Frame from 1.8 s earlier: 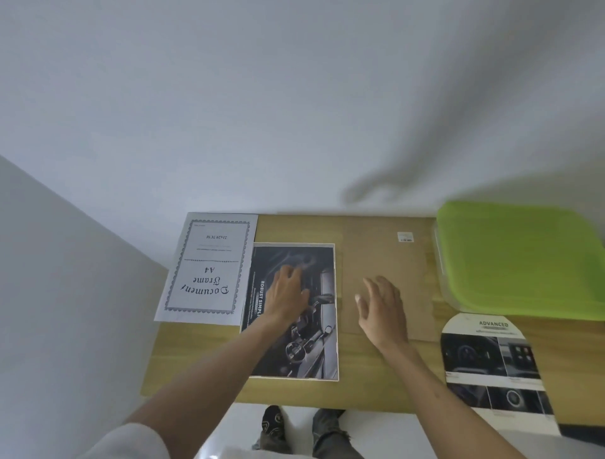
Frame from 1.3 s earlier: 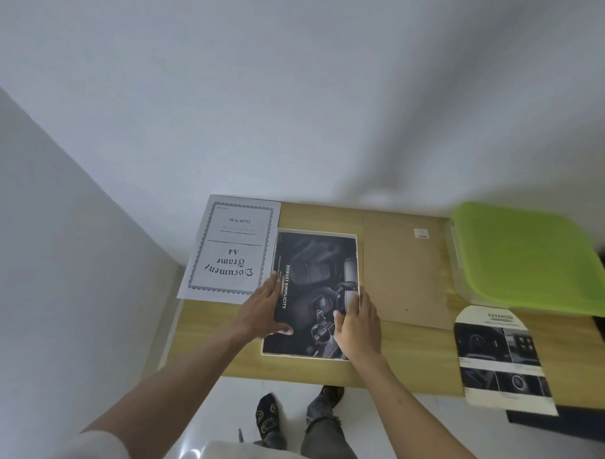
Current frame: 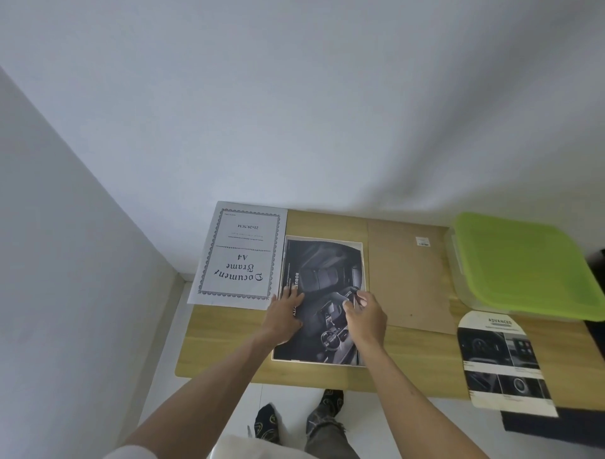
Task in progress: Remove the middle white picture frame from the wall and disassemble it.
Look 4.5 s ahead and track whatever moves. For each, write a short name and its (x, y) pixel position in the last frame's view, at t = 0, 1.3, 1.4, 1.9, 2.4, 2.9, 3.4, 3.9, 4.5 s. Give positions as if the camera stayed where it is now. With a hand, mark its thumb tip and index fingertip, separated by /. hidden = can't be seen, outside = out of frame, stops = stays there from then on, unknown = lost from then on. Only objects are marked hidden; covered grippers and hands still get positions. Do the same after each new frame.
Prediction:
black car interior print: (321, 300) (389, 338) (409, 346) (519, 364) (521, 367) (509, 359) (506, 358) (504, 345) (504, 345)
left hand: (300, 320)/(301, 287) (351, 314)/(359, 301) (377, 322)/(383, 307) (467, 352)/(465, 349) (496, 354)/(484, 347) (512, 378)/(490, 352) (508, 375)/(489, 353) (452, 338)/(431, 320) (278, 293)/(272, 277)
right hand: (346, 302)/(355, 293) (457, 318)/(452, 284) (478, 331)/(467, 299) (592, 384)/(586, 350) (595, 382)/(594, 353) (561, 382)/(557, 356) (561, 381)/(559, 356) (504, 343)/(500, 321) (328, 295)/(327, 276)

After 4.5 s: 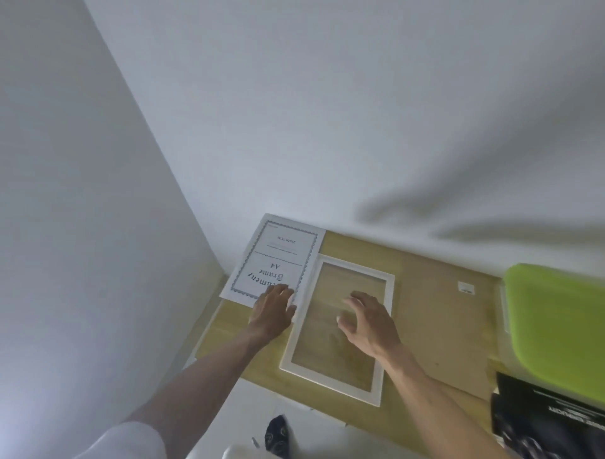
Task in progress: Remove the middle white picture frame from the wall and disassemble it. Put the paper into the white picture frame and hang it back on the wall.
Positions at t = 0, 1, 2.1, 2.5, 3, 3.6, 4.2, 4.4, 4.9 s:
Document Frame A4 paper: (275, 259) (272, 248) (317, 224) (333, 281) (336, 322) (337, 322) (337, 322) (337, 322) (345, 329)
left hand: (294, 303)/(292, 287) (246, 273)/(246, 268) (283, 207)/(282, 184) (299, 270)/(303, 245) (305, 310)/(308, 294) (309, 311)/(306, 290) (299, 309)/(304, 289) (299, 311)/(304, 291) (333, 300)/(332, 287)
right hand: (339, 315)/(344, 298) (283, 265)/(280, 257) (361, 222)/(372, 198) (369, 298)/(384, 264) (372, 334)/(380, 312) (371, 334)/(381, 317) (372, 334)/(383, 316) (373, 335)/(383, 316) (414, 330)/(429, 317)

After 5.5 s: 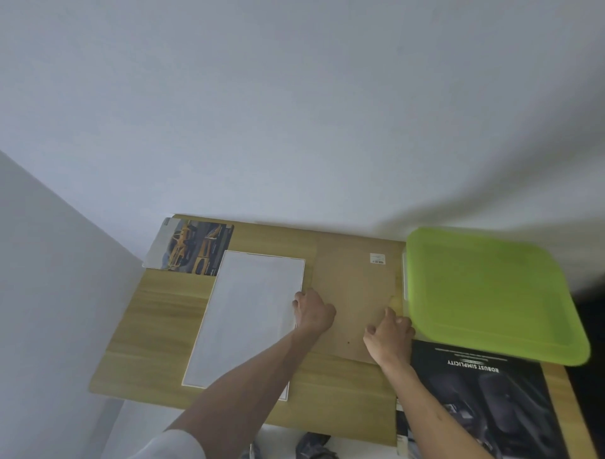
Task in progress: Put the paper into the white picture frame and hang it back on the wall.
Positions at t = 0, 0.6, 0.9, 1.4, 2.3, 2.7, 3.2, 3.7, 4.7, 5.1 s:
Document Frame A4 paper: (251, 317) (251, 317) (251, 317) hidden hidden hidden hidden hidden (264, 187) (356, 166)
large white picture frame: (251, 321) (251, 321) (251, 321) (251, 321) (251, 321) (251, 321) (251, 321) (253, 333) (268, 247) (358, 164)
large brown backing board: (355, 296) (301, 286) (240, 315) (220, 336) (223, 334) (228, 329) (226, 332) (226, 342) hidden hidden
left hand: (324, 309)/(315, 300) (263, 295)/(267, 277) (205, 336)/(211, 299) (190, 354)/(203, 338) (200, 352)/(221, 288) (200, 352)/(226, 281) (201, 350)/(224, 280) (216, 320)/(207, 295) (296, 228)/(284, 224) (225, 27)/outside
right hand: (373, 328)/(390, 312) (333, 318)/(349, 294) (281, 349)/(298, 318) (270, 368)/(288, 335) (268, 370)/(285, 297) (269, 373)/(282, 295) (267, 371)/(283, 295) (286, 325)/(298, 321) (300, 159)/(311, 146) (561, 7)/outside

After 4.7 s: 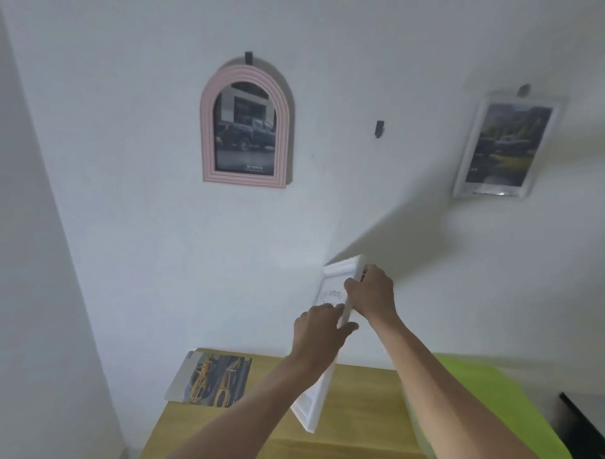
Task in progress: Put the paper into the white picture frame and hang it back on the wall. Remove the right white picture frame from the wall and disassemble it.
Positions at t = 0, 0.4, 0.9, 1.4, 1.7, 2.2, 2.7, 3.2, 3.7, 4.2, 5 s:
Document Frame A4 paper: (328, 301) (383, 286) (376, 220) (367, 201) stops
large white picture frame: (328, 341) (381, 286) (374, 221) (365, 202) stops
small white picture frame: (508, 146) (508, 146) (508, 146) (508, 146) (508, 146) (508, 146) (508, 146) (508, 146) (508, 146) (508, 146) (500, 161)
truck photo with specification table on the back: (508, 146) (508, 146) (508, 146) (508, 146) (508, 146) (508, 146) (508, 146) (508, 146) (508, 146) (508, 146) (500, 161)
left hand: (356, 318)/(344, 320) (334, 235)/(314, 213) (333, 167)/(335, 161) (327, 156)/(328, 150) (326, 155)/(326, 149) (331, 152)/(329, 149) (332, 152)/(330, 155) (335, 152)/(329, 149) (377, 144)/(360, 121) (484, 153)/(462, 141) (470, 167)/(459, 160)
right hand: (353, 284)/(355, 279) (439, 238)/(441, 222) (431, 173)/(439, 152) (416, 160)/(426, 139) (414, 164)/(422, 148) (414, 165)/(421, 153) (415, 164)/(422, 153) (419, 168)/(428, 154) (470, 161)/(480, 143) (543, 156)/(567, 141) (537, 170)/(544, 157)

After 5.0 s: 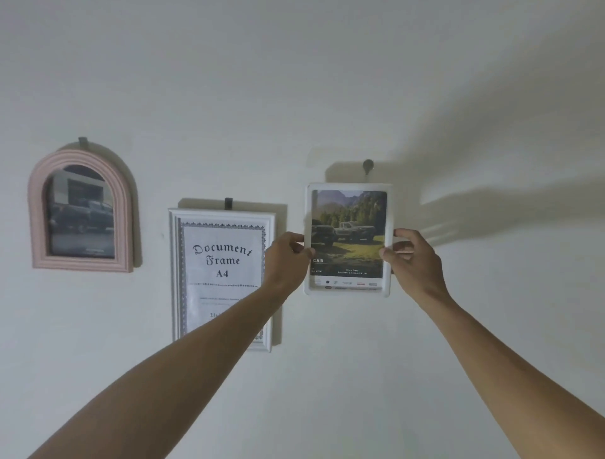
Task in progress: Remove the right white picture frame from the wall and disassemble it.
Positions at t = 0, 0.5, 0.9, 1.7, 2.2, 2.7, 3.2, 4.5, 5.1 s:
small white picture frame: (348, 238) (241, 351) outside outside outside outside outside outside outside
truck photo with specification table on the back: (348, 238) (242, 351) outside hidden hidden hidden hidden outside outside
left hand: (311, 248)/(304, 239) (202, 360)/(201, 348) outside outside outside outside outside outside outside
right hand: (383, 249)/(391, 233) (278, 361)/(289, 343) outside outside outside outside outside outside outside

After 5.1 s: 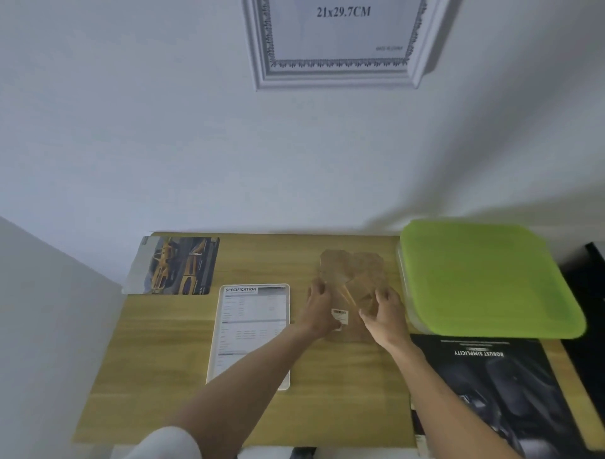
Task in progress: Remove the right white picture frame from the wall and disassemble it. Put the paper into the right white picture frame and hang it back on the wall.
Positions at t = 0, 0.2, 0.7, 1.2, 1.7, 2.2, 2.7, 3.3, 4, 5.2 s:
truck photo with specification table on the back: (250, 331) (250, 331) (250, 331) (240, 341) (230, 344) (262, 353) (388, 409) (477, 417) (477, 418) hidden
left hand: (340, 329)/(330, 288) (340, 332)/(329, 297) (307, 307)/(302, 279) (225, 347)/(218, 338) (223, 345)/(214, 328) (249, 339)/(250, 333) (349, 390)/(351, 389) (421, 404)/(424, 396) (423, 401)/(414, 380) (159, 300)/(153, 275)
right hand: (362, 311)/(375, 295) (362, 309)/(379, 291) (340, 313)/(345, 298) (278, 340)/(286, 323) (275, 333)/(277, 335) (309, 349)/(312, 343) (419, 405)/(420, 396) (487, 406)/(487, 394) (467, 398)/(471, 378) (174, 298)/(181, 274)

